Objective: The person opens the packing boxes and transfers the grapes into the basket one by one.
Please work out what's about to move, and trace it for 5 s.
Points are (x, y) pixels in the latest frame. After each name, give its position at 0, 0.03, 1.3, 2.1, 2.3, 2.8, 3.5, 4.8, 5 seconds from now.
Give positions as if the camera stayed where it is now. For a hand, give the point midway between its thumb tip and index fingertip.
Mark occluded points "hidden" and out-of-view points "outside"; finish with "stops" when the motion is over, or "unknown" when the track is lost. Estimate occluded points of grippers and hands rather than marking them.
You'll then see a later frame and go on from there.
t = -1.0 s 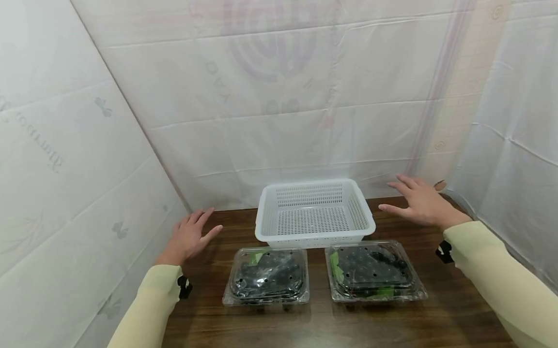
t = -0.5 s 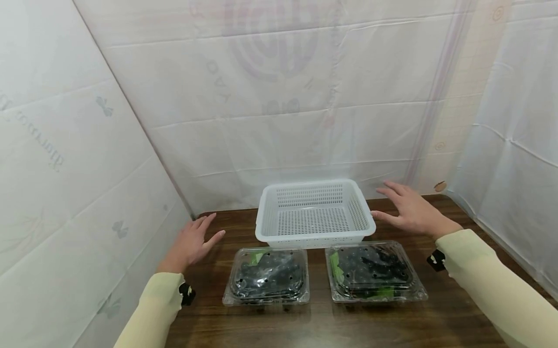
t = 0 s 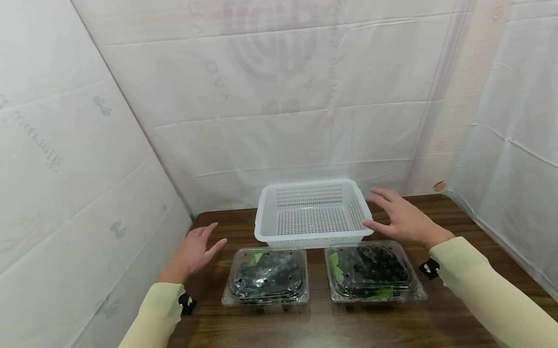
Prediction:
left hand: (212, 232) (213, 233) (218, 253) (219, 259) (220, 262) (223, 268) (225, 270) stops
right hand: (360, 212) (359, 212) (325, 244) (309, 259) (303, 263) (291, 276) (281, 290) (271, 297) (271, 297)

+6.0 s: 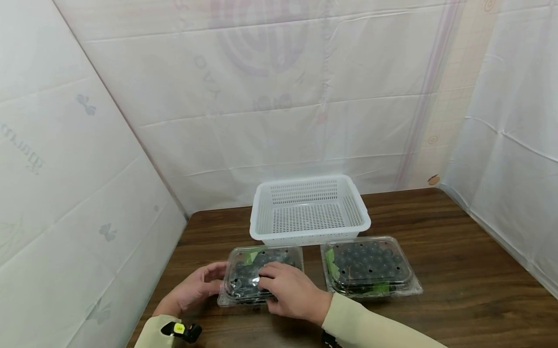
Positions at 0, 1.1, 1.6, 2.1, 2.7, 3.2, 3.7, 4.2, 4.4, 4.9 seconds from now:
right hand: (257, 296) (249, 292) (250, 291) (246, 291) (240, 292) (240, 290) (241, 289) (238, 295) (230, 296) (221, 297)

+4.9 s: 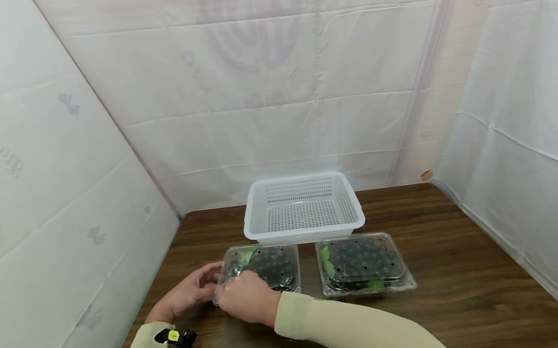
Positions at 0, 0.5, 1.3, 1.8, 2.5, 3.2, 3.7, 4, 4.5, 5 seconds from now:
clear plastic clamshell box: (258, 275) (258, 275) (258, 274) (258, 274) (258, 274) (258, 275) (258, 275) (259, 275) (259, 276) (253, 285)
bunch of black grapes: (261, 271) (261, 271) (261, 271) (261, 271) (261, 271) (261, 271) (261, 271) (261, 271) (261, 271) (255, 291)
right hand: (215, 299) (214, 296) (211, 300) (210, 300) (214, 290) (259, 285) (269, 286) (270, 286) (264, 279) (261, 271)

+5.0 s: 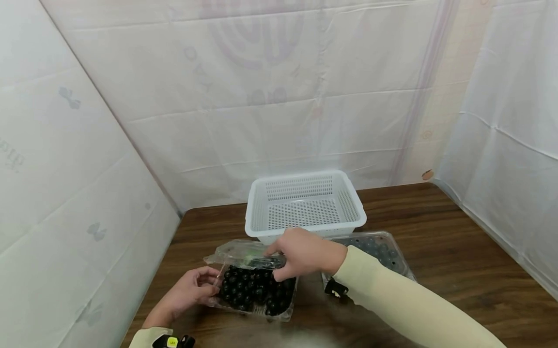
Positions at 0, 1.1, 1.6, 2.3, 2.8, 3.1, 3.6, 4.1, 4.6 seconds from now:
bunch of black grapes: (255, 287) (245, 296) (242, 299) (243, 293) (243, 292) (243, 291) (232, 290) (223, 288) (224, 287)
left hand: (214, 283) (209, 273) (218, 264) (232, 252) (209, 272) (209, 288) (198, 285) (189, 282) (189, 280)
right hand: (261, 268) (260, 262) (277, 267) (301, 278) (308, 278) (311, 276) (311, 278) (305, 286) (305, 292)

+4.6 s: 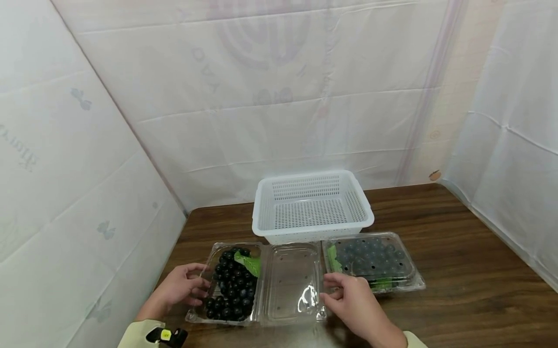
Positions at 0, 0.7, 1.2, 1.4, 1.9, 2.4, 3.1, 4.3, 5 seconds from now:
right hand: (313, 290) (296, 287) (267, 271) (259, 266) (235, 254) (224, 252) (225, 254) (223, 258) (221, 259)

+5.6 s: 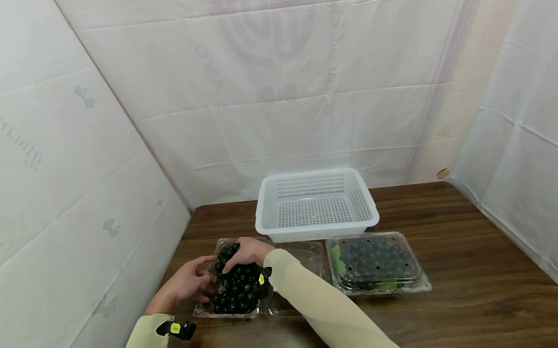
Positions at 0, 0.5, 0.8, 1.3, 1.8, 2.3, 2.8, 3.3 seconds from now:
bunch of black grapes: (237, 279) (238, 278) (238, 278) (237, 277) (236, 275) (237, 274) (239, 270) (237, 264)
right hand: (222, 256) (222, 256) (222, 255) (221, 254) (219, 250) (220, 245) (223, 240) (223, 231)

